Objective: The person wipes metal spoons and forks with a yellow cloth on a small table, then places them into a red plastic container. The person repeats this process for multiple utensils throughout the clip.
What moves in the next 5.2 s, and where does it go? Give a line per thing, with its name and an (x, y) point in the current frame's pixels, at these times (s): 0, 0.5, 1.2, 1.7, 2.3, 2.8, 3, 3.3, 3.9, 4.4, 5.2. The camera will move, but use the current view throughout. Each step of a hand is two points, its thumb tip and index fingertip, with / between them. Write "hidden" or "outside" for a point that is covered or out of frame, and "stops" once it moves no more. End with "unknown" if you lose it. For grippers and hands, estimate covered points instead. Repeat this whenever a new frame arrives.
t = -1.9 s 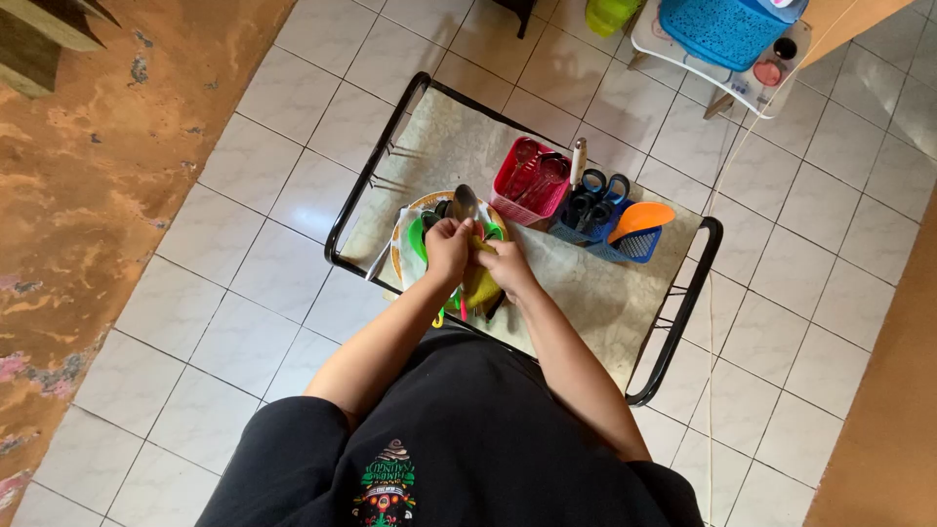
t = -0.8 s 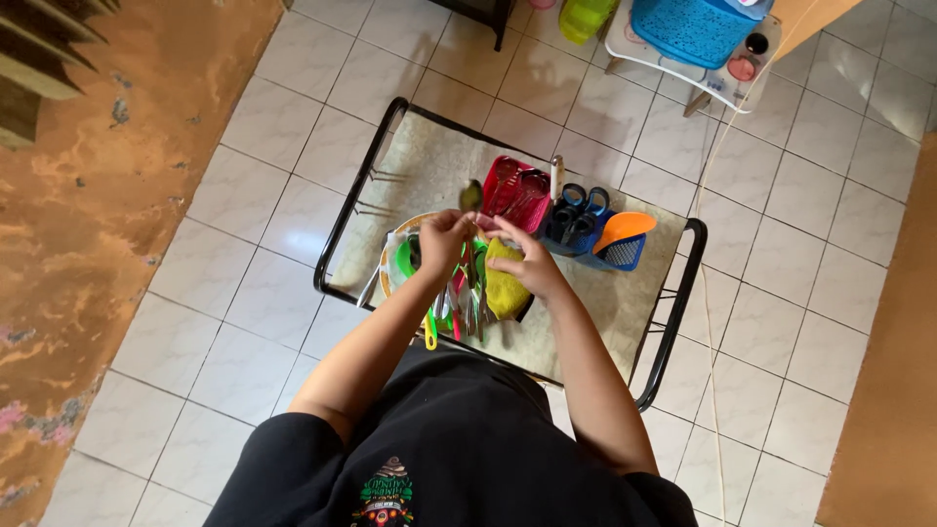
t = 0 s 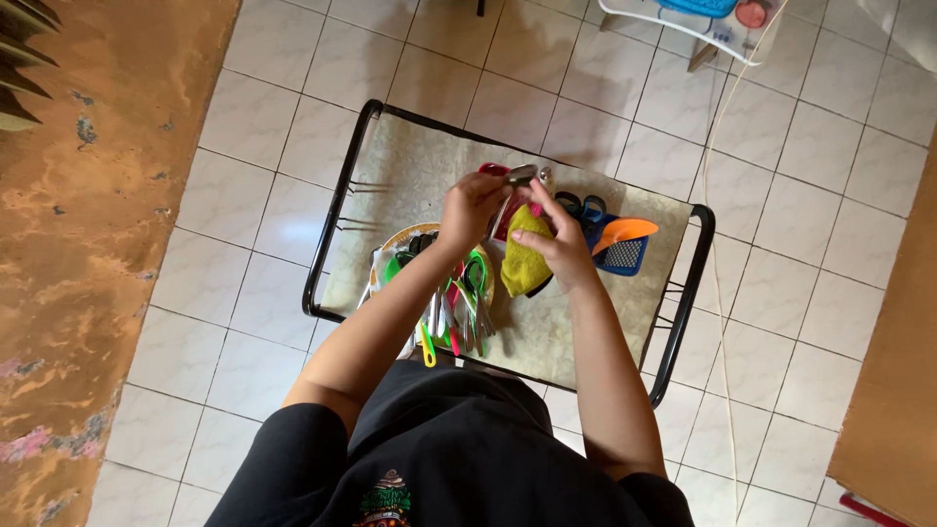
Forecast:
yellow cloth: (523, 256) (514, 249) (509, 244) (506, 246) (502, 248) (466, 290) (452, 302) (437, 315) (435, 313) (437, 311) (440, 273)
metal spoon: hidden hidden hidden hidden hidden hidden (397, 282) (401, 281) (401, 283) (388, 315) (436, 261)
left hand: (512, 189)/(506, 181) (500, 193)/(499, 185) (499, 212)/(484, 213) (489, 203)/(488, 205) (467, 207)/(467, 200) (417, 261)/(416, 256) (406, 279)/(405, 274) (406, 292)/(404, 287) (407, 307)/(395, 301) (393, 321)/(392, 316) (440, 288)/(442, 275)
right hand: (504, 235)/(526, 178) (499, 229)/(516, 186) (487, 216)/(497, 195) (487, 219)/(496, 201) (489, 229)/(507, 207) (454, 267)/(476, 255) (438, 284)/(461, 271) (420, 297)/(439, 283) (418, 297)/(437, 284) (421, 295)/(437, 280) (439, 281)/(434, 271)

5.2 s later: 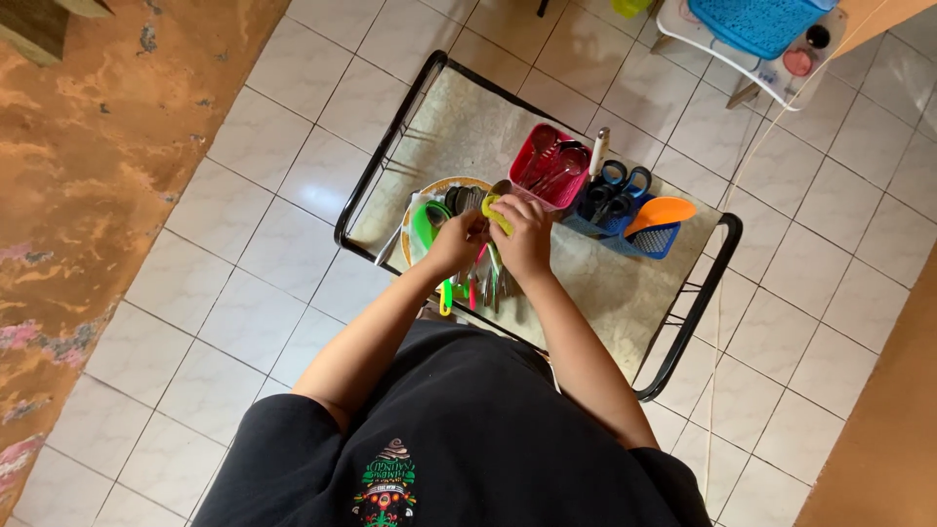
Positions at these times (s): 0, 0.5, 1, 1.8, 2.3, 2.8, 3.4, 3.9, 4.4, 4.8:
yellow cloth: (496, 214) (502, 214) (508, 209) (521, 220) (514, 213) (517, 215) (533, 214) (502, 229) (499, 242) (498, 250)
metal spoon: (489, 209) (490, 224) (495, 219) (497, 210) (497, 220) (500, 220) (509, 220) (497, 189) (487, 194) (485, 186)
left hand: (486, 237)/(489, 226) (481, 243)/(488, 235) (482, 243)/(488, 239) (490, 229)/(499, 222) (496, 234)/(499, 228) (497, 237)/(500, 228) (503, 234)/(508, 228) (499, 198)/(502, 196) (494, 197)/(492, 199) (487, 185)/(488, 191)
right hand: (493, 223)/(492, 210) (505, 218)/(501, 208) (511, 213)/(508, 202) (521, 204)/(530, 191) (510, 207)/(510, 194) (515, 210)/(515, 198) (533, 192)/(541, 177) (498, 205)/(508, 184) (488, 231)/(491, 224) (494, 239)/(493, 231)

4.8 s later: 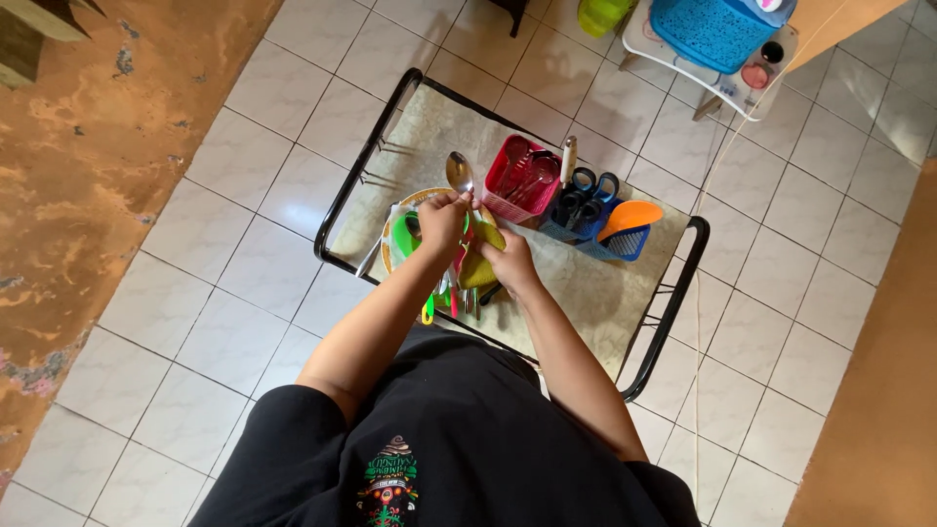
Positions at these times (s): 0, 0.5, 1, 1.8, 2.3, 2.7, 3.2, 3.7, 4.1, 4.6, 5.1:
yellow cloth: (480, 255) (493, 256) (483, 254) (509, 217) (516, 215) (515, 258) (542, 234) (556, 218) (539, 219) (535, 215) (539, 205)
metal spoon: (466, 195) (478, 195) (471, 203) (492, 218) (494, 223) (494, 216) (527, 187) (550, 168) (539, 182) (534, 185) (531, 185)
left hand: (467, 193)/(469, 200) (484, 196)/(484, 202) (478, 202)/(478, 209) (492, 228)/(490, 230) (492, 236)/(490, 238) (499, 227)/(496, 223) (527, 190)/(532, 176) (546, 167)/(557, 154) (527, 183)/(533, 177) (521, 186)/(526, 179) (519, 190)/(528, 179)
right hand: (476, 244)/(474, 236) (478, 245)/(480, 239) (479, 247)/(475, 236) (504, 214)/(506, 205) (512, 216)/(515, 203) (505, 224)/(512, 211) (537, 198)/(549, 183) (559, 179)/(574, 156) (530, 178)/(547, 169) (529, 177)/(543, 174) (528, 170)/(534, 164)

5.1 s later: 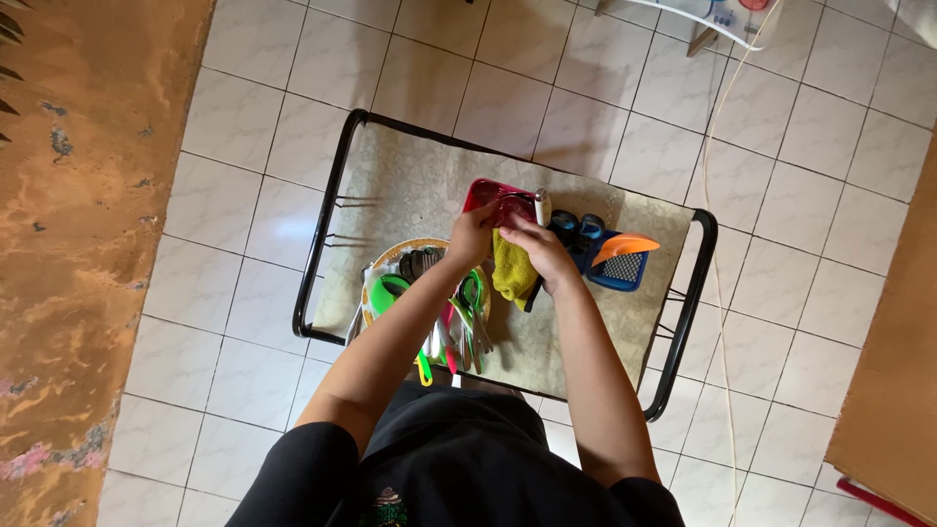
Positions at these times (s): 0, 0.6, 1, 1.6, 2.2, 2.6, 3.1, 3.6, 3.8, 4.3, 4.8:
yellow cloth: (512, 268) (518, 276) (492, 310) (453, 356) (447, 337) (447, 336) (444, 338) (440, 338) (441, 339) (442, 318) (450, 324)
metal spoon: hidden hidden hidden hidden (397, 304) (403, 298) (393, 303) (380, 297) (373, 288) (433, 298) (440, 302)
left hand: (491, 220)/(500, 203) (502, 231)/(502, 222) (479, 264)/(478, 255) (416, 318)/(415, 309) (416, 310)/(408, 310) (419, 306)/(410, 306) (401, 306)/(393, 306) (390, 301)/(388, 296) (382, 296)/(380, 290) (440, 319)/(439, 312) (443, 324)/(443, 316)
right hand: (492, 234)/(500, 214) (514, 239)/(519, 234) (482, 274)/(486, 272) (440, 337)/(449, 322) (443, 316)/(451, 308) (441, 313)/(451, 305) (437, 316)/(446, 308) (434, 318)/(446, 304) (432, 317)/(443, 300) (437, 319)/(436, 309) (444, 324)/(441, 318)

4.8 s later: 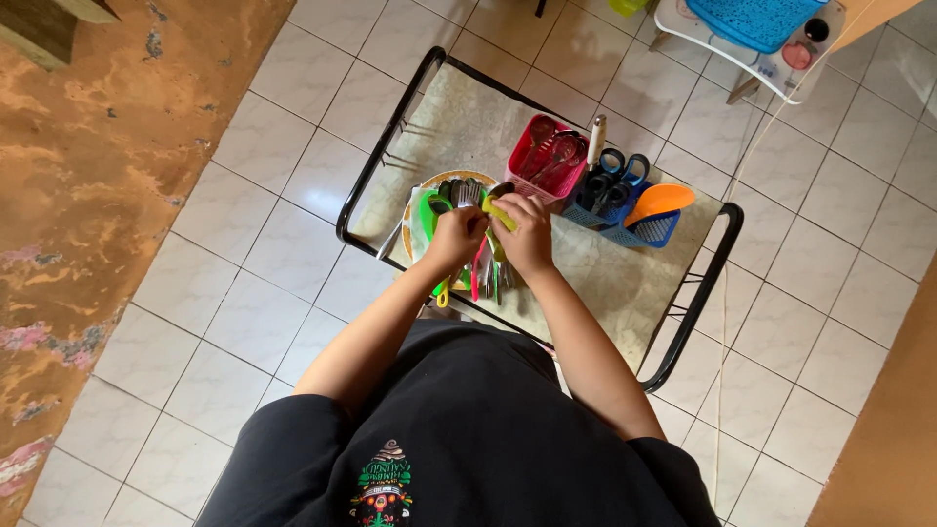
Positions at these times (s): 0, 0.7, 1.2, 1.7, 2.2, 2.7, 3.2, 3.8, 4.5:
yellow cloth: (498, 214) (512, 201) (517, 211) (527, 214) (518, 216) (504, 219) (538, 214) (522, 223) (504, 243)
metal spoon: (489, 203) (493, 213) (497, 209) (504, 215) (500, 219) (493, 221) (496, 207) (492, 194) (499, 205)
left hand: (488, 223)/(487, 219) (493, 227)/(492, 224) (489, 227)/(488, 218) (499, 233)/(496, 226) (498, 233)/(493, 229) (497, 234)/(493, 226) (497, 217)/(496, 220) (491, 202)/(494, 205) (499, 211)/(499, 211)
right hand: (491, 215)/(492, 203) (509, 202)/(511, 191) (514, 200)/(517, 189) (523, 197)/(528, 188) (514, 206)/(518, 199) (496, 220)/(499, 210) (535, 198)/(542, 189) (531, 189)/(531, 184) (490, 222)/(493, 218)

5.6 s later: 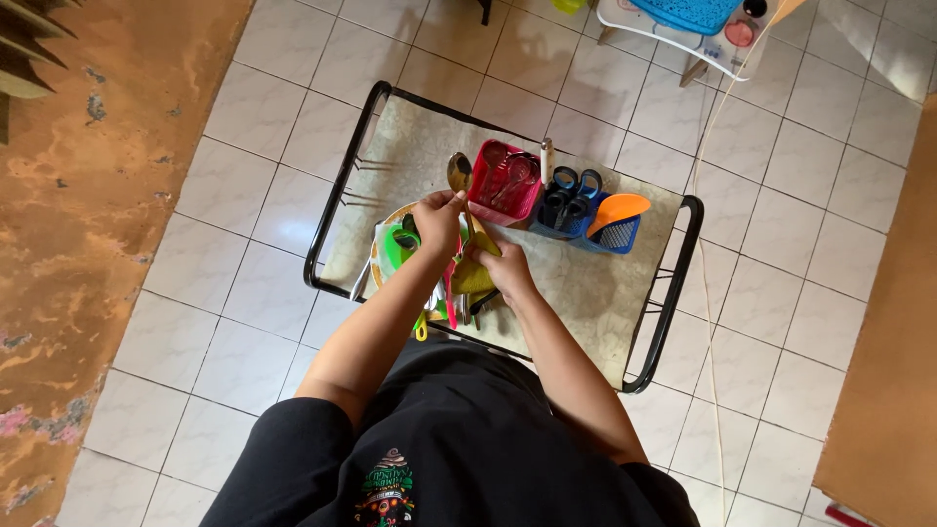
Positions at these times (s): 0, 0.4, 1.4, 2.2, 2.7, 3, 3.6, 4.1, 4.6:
yellow cloth: (473, 266) (497, 274) (520, 191) (511, 201) (510, 197) (507, 199) (510, 207) (483, 247) (481, 284)
metal spoon: (463, 196) (464, 187) (517, 157) (519, 174) stops
left hand: (464, 192)/(463, 195) (464, 178)/(463, 181) (517, 149)/(516, 143) (498, 164)/(495, 162) (499, 152)/(499, 144) (500, 148)/(499, 143) (477, 169)/(479, 158) (438, 222)/(437, 215) (430, 264)/(430, 258)
right hand: (463, 251)/(466, 244) (485, 261)/(492, 252) (511, 170)/(530, 134) (499, 179)/(516, 163) (498, 174)/(514, 155) (496, 175)/(511, 161) (500, 185)/(514, 174) (481, 232)/(496, 216) (481, 269)/(483, 248)

